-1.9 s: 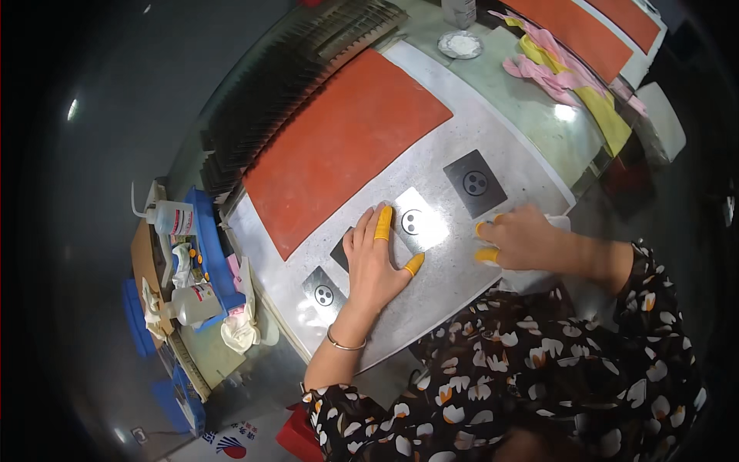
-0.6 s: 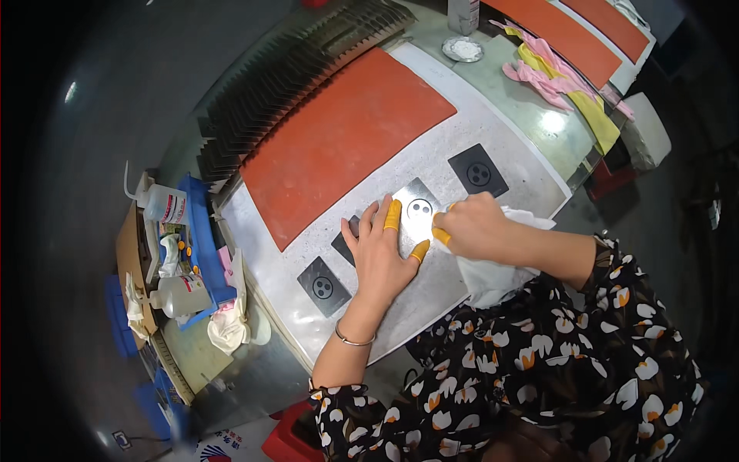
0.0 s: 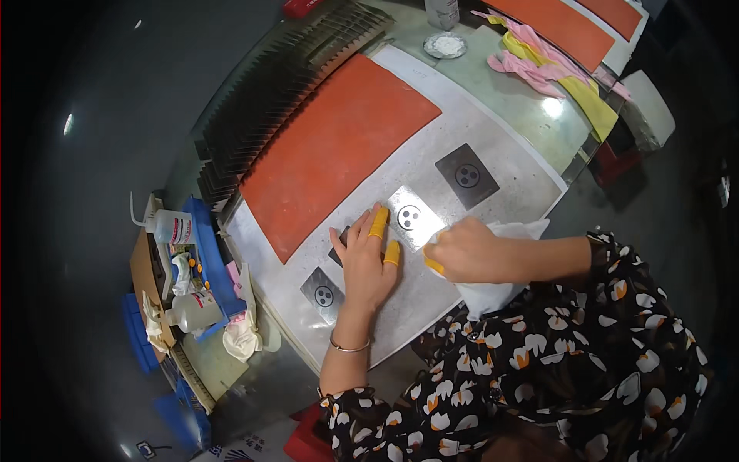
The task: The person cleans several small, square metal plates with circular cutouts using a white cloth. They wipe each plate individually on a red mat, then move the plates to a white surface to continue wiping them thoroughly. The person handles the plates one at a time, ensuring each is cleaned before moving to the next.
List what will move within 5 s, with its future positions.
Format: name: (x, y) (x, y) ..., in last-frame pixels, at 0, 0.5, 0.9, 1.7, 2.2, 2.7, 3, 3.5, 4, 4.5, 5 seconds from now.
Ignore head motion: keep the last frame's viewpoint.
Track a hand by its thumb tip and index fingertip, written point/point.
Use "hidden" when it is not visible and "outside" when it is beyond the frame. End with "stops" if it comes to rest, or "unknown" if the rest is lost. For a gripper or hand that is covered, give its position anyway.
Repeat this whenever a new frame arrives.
white cloth: (497, 283) (515, 272) (521, 227) (561, 207) stops
left hand: (392, 246)/(382, 212) (432, 291)/(419, 267) (435, 291)/(422, 268) (425, 299)/(415, 273) (426, 296)/(414, 271) (427, 299)/(413, 274) (427, 300)/(413, 275) (428, 302)/(414, 277) (427, 300)/(413, 273) (434, 290)/(422, 267) (441, 288)/(427, 265)
right hand: (442, 264)/(440, 255) (455, 264)/(461, 248) (453, 274)/(458, 257) (541, 168)/(544, 166) (537, 177)/(538, 170) (536, 180)/(539, 172) (540, 182)/(544, 174) (542, 182)/(544, 174) (540, 178)/(541, 171) (544, 166)/(548, 164) (551, 149)/(554, 151)

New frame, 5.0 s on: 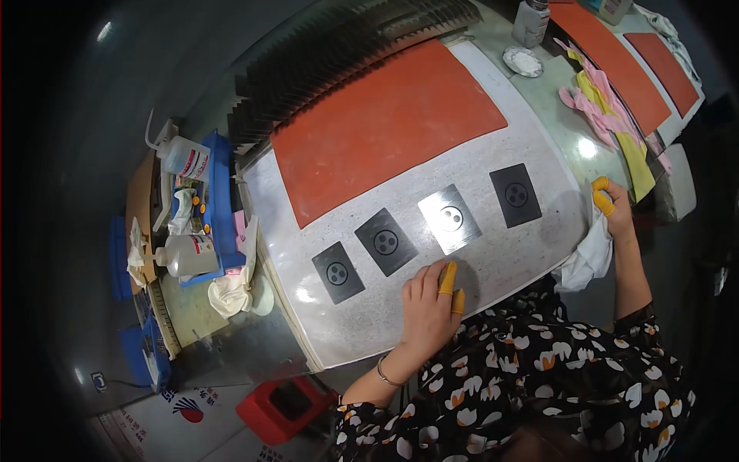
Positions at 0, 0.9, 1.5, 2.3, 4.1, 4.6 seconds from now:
square metal plate with circular cutouts: (337, 274) (337, 274) (337, 274) (341, 290) hidden hidden
white cloth: (588, 251) (598, 237) (605, 229) (583, 246) (577, 257) (581, 249)
left hand: (456, 295)/(450, 269) (468, 304)/(456, 290) (463, 326)/(462, 305) (358, 314)/(317, 262) (403, 273)/(359, 213) (406, 48)/(383, 16)
right hand: (592, 194)/(592, 196) (609, 170)/(603, 172) (621, 157)/(615, 159) (588, 176)/(586, 182) (586, 189)/(587, 192) (588, 203)/(588, 207)

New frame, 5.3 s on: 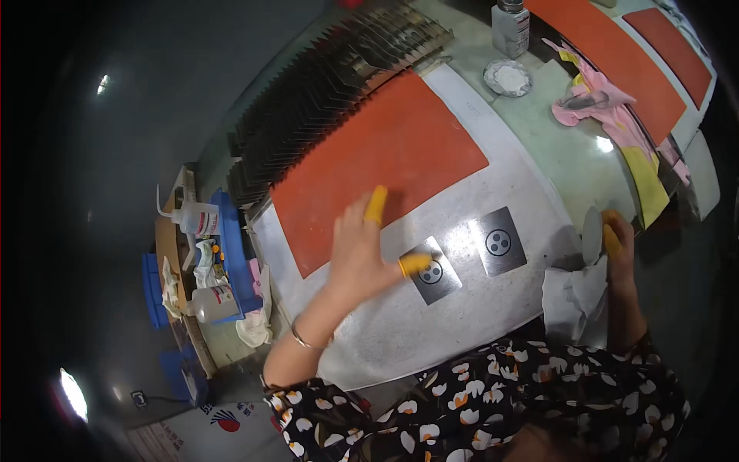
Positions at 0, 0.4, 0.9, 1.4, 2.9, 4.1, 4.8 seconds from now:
square metal plate with circular cutouts: (431, 271) (441, 273) (355, 76) hidden hidden hidden hidden
square metal plate with circular cutouts: (498, 243) (498, 243) (498, 243) (498, 243) (401, 118) hidden hidden
white cloth: (576, 296) (573, 279) (564, 288) (575, 299) (568, 285) (663, 129) (663, 106)
left hand: (420, 252)/(382, 182) (448, 300)/(410, 244) (361, 97)/(333, 63) (403, 116)/(366, 59) (406, 158)/(368, 91) (365, 270)/(341, 236) (256, 329)/(256, 331)
right hand: (602, 224)/(597, 225) (594, 221)/(593, 221) (585, 233)/(587, 236) (596, 237)/(595, 235) (589, 235)/(590, 237) (650, 66)/(649, 59) (598, 183)/(600, 163)

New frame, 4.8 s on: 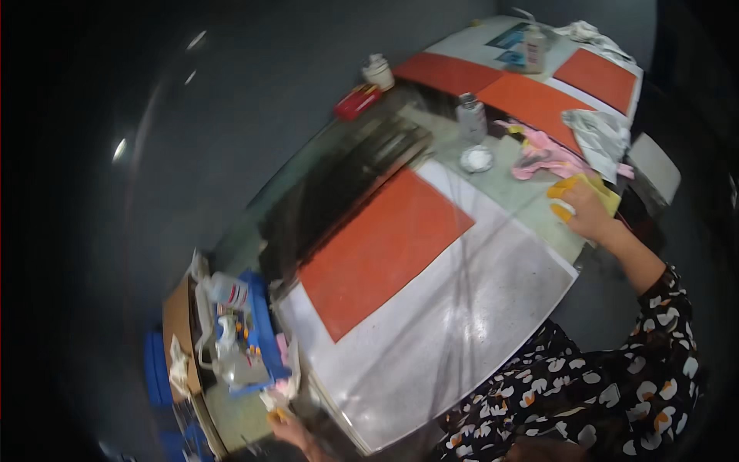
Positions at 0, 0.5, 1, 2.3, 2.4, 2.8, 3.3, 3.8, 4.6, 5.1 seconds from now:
small cream cloth: (278, 398) (476, 344) (524, 255) (472, 92) (474, 91) (471, 102) (494, 282) (489, 299) (456, 340) (458, 325)
square metal plate with circular cutouts: hidden hidden hidden hidden hidden (367, 261) (449, 327) (441, 350) (457, 352) (441, 342)
left hand: (279, 408)/(278, 411) (386, 319)/(393, 314) (510, 290)/(504, 278) (350, 177)/(339, 181) (350, 171)/(338, 175) (344, 254)/(371, 238) (432, 321)/(452, 302) (459, 361)/(454, 326) (467, 347)/(473, 335) (459, 345)/(462, 331)
right hand: (556, 210)/(552, 195) (465, 337)/(459, 333) (486, 291)/(472, 276) (488, 111)/(480, 107) (491, 111)/(483, 107) (490, 119)/(481, 117) (479, 297)/(458, 287) (490, 311)/(463, 312) (472, 342)/(455, 338) (477, 318)/(461, 319)

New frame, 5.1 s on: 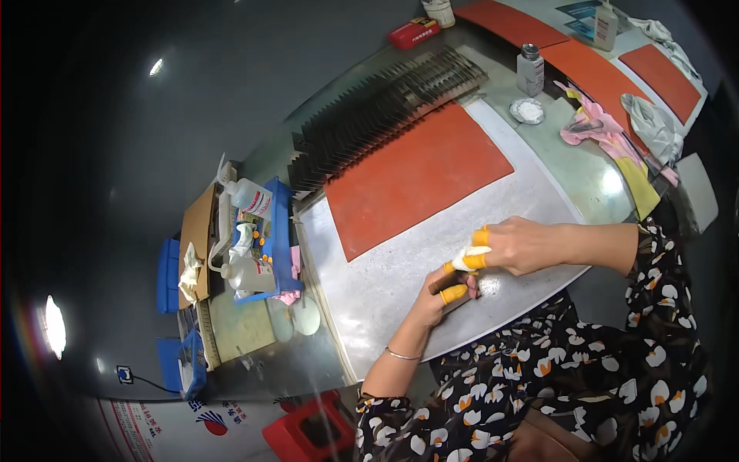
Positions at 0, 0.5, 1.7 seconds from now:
small cream cloth: (466, 258) (503, 236) (513, 232)
square metal plate with circular cutouts: (449, 281) (407, 258) (356, 225)
left hand: (466, 289)/(472, 276) (370, 250)/(401, 232) (334, 202)/(366, 206)
right hand: (490, 266)/(474, 263) (494, 263)/(473, 251) (515, 230)/(499, 219)

